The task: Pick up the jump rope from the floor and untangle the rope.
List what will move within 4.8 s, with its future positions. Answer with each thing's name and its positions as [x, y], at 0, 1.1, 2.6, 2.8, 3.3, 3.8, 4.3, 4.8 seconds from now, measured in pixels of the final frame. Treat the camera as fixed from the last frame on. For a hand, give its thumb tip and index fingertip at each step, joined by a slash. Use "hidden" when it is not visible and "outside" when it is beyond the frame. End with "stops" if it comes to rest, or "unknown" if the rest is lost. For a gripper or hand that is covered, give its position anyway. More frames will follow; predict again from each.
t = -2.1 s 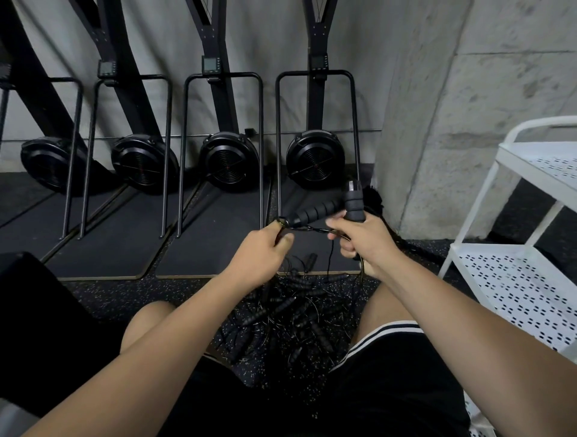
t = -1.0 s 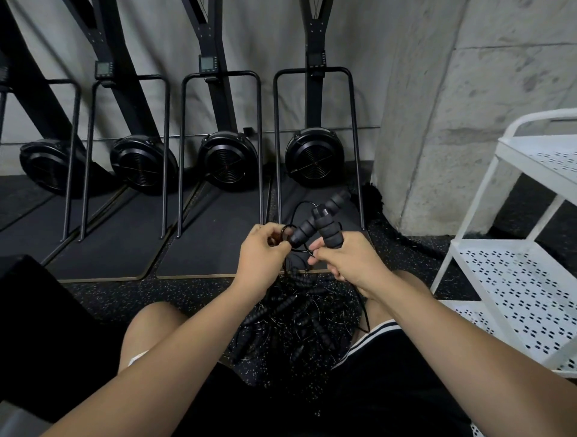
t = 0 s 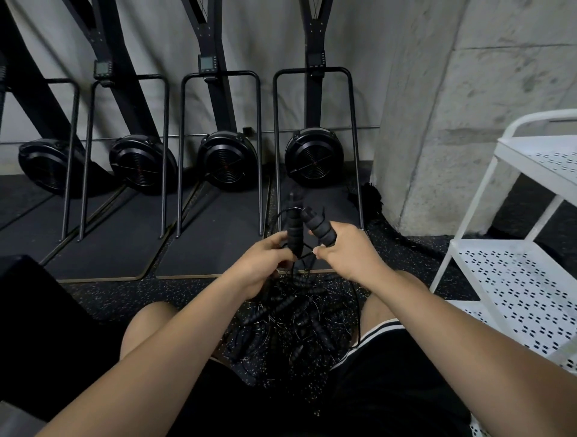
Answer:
black jump rope with foam handles: [309, 229] [298, 248] [316, 227] [317, 221] [324, 208] [379, 131] [355, 190] [313, 250]
left hand: [296, 257]/[303, 239] [281, 212]/[293, 262] [317, 251]/[307, 246] [317, 244]/[312, 253] [284, 251]/[287, 259] [244, 262]/[253, 269] [264, 240]/[266, 255] [293, 203]/[300, 216]
right hand: [315, 250]/[318, 242] [323, 260]/[309, 255] [304, 241]/[313, 247] [305, 234]/[314, 242] [307, 223]/[317, 232] [347, 147]/[352, 155] [329, 197]/[334, 206] [294, 272]/[295, 264]

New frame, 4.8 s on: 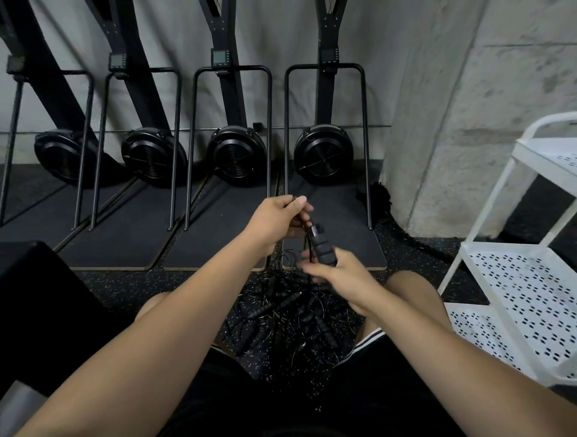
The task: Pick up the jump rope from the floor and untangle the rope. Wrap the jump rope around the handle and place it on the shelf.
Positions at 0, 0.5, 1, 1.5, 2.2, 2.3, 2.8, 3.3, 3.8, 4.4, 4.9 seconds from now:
black jump rope with foam handles: [322, 247] [332, 207] [351, 128] [351, 147] [307, 292] [311, 299] [307, 322] [317, 325] [315, 329] [331, 292] [345, 301]
left hand: [303, 199]/[309, 212] [285, 226]/[299, 234] [304, 305]/[311, 302] [293, 289]/[301, 299] [286, 240]/[298, 253] [287, 246]/[299, 259] [281, 263]/[294, 277] [284, 262]/[300, 285] [281, 262]/[257, 295] [317, 305]/[321, 336] [332, 318]/[308, 331]
right hand: [302, 267]/[303, 259] [311, 231]/[316, 226] [316, 148]/[322, 141] [323, 167]/[329, 162] [305, 295]/[301, 290] [303, 301]/[299, 296] [286, 347]/[290, 313] [323, 379]/[311, 340] [330, 389]/[324, 358] [324, 344]/[316, 311] [360, 337]/[351, 297]

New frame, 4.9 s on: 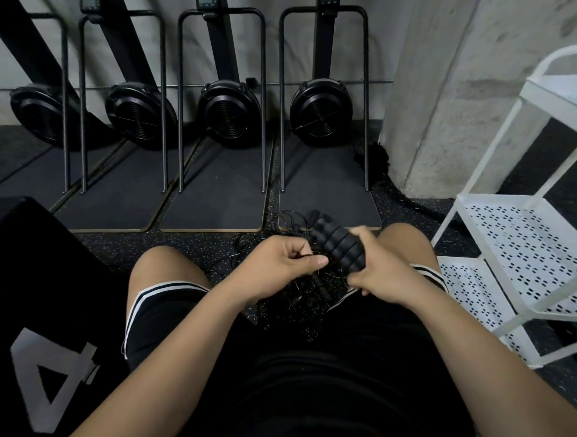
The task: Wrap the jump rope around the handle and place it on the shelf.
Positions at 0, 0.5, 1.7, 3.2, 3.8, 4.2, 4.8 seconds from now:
black jump rope with foam handles: [339, 244] [323, 251] [339, 245] [322, 281] [350, 234] [322, 295] [330, 229]
left hand: [326, 258]/[302, 271] [303, 244]/[306, 260] [318, 257]/[313, 272] [311, 255]/[304, 266] [326, 265]/[325, 278] [321, 258]/[310, 267] [316, 253]/[318, 272]
right hand: [352, 279]/[345, 242] [335, 300]/[318, 258] [338, 278]/[343, 249] [344, 323]/[318, 280] [343, 264]/[357, 238] [339, 327]/[325, 296] [333, 270]/[332, 237]

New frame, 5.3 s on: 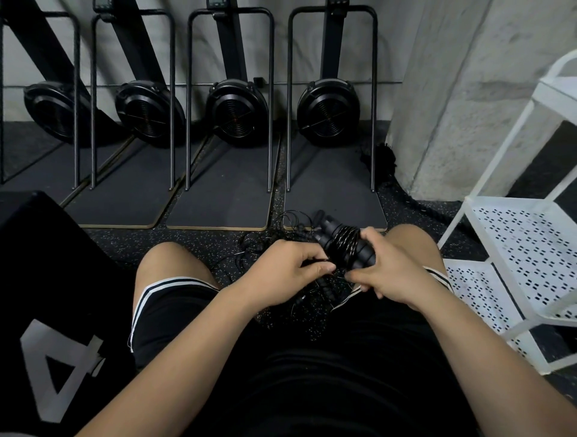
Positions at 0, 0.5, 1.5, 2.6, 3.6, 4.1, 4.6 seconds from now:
black jump rope with foam handles: [343, 245] [311, 306] [323, 233] [343, 221] [358, 224] [346, 213] [347, 215]
left hand: [333, 264]/[324, 271] [320, 268]/[313, 268] [307, 247]/[316, 254] [323, 252]/[334, 250] [329, 254]/[331, 261] [320, 250]/[328, 250] [317, 252]/[323, 252]
right hand: [346, 278]/[353, 247] [338, 342]/[310, 294] [318, 264]/[331, 240] [332, 238]/[341, 230] [347, 248]/[347, 227] [334, 230]/[353, 220] [332, 240]/[354, 219]

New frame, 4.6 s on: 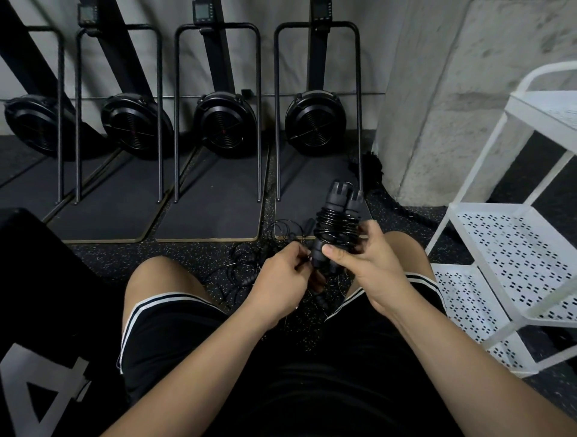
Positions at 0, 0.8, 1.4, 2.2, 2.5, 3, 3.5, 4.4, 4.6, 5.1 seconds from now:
black jump rope with foam handles: [337, 226] [337, 222] [322, 232] [327, 228] [329, 234] [377, 152] [558, 1] outside outside outside
left hand: [309, 263]/[315, 263] [306, 259]/[312, 263] [299, 269]/[308, 274] [296, 235]/[297, 245] [314, 228]/[300, 245] [353, 147]/[347, 172] outside/[509, 47] outside/[564, 76] outside/[569, 76] [564, 84]/[550, 77]
right hand: [323, 251]/[344, 229] [320, 248]/[349, 226] [311, 258]/[340, 236] [315, 255]/[334, 233] [320, 254]/[324, 242] [368, 173]/[380, 159] outside outside outside outside

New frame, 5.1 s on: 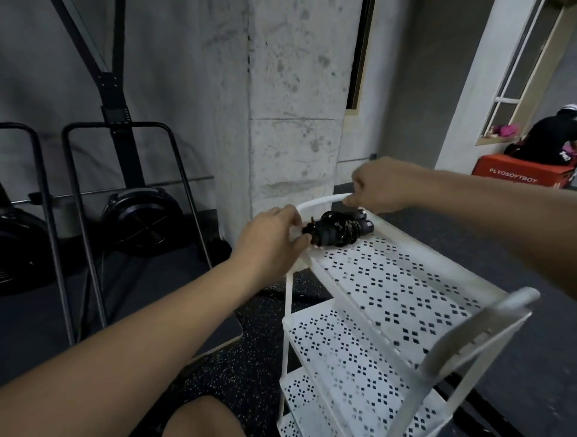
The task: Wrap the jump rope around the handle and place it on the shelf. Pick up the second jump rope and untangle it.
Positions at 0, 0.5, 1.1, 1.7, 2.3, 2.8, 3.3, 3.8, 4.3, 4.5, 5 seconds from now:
black jump rope with foam handles: [337, 229] [304, 236] hidden hidden hidden hidden hidden hidden hidden hidden hidden
black jump rope with foam handles: hidden hidden outside outside outside [129, 377] [44, 310] [49, 317] [20, 357] [8, 368] [103, 306]
left hand: [311, 234]/[300, 224] [154, 323]/[146, 326] outside outside outside [118, 389]/[114, 391] [29, 377]/[28, 386] [8, 356]/[21, 363] outside outside [70, 419]/[80, 424]
right hand: [344, 198]/[369, 202] [158, 311]/[188, 310] [182, 426]/[186, 430] outside outside [141, 372]/[143, 385] [60, 314]/[45, 335] [22, 351]/[17, 337] [16, 394]/[20, 395] outside/[8, 409] [49, 317]/[64, 313]

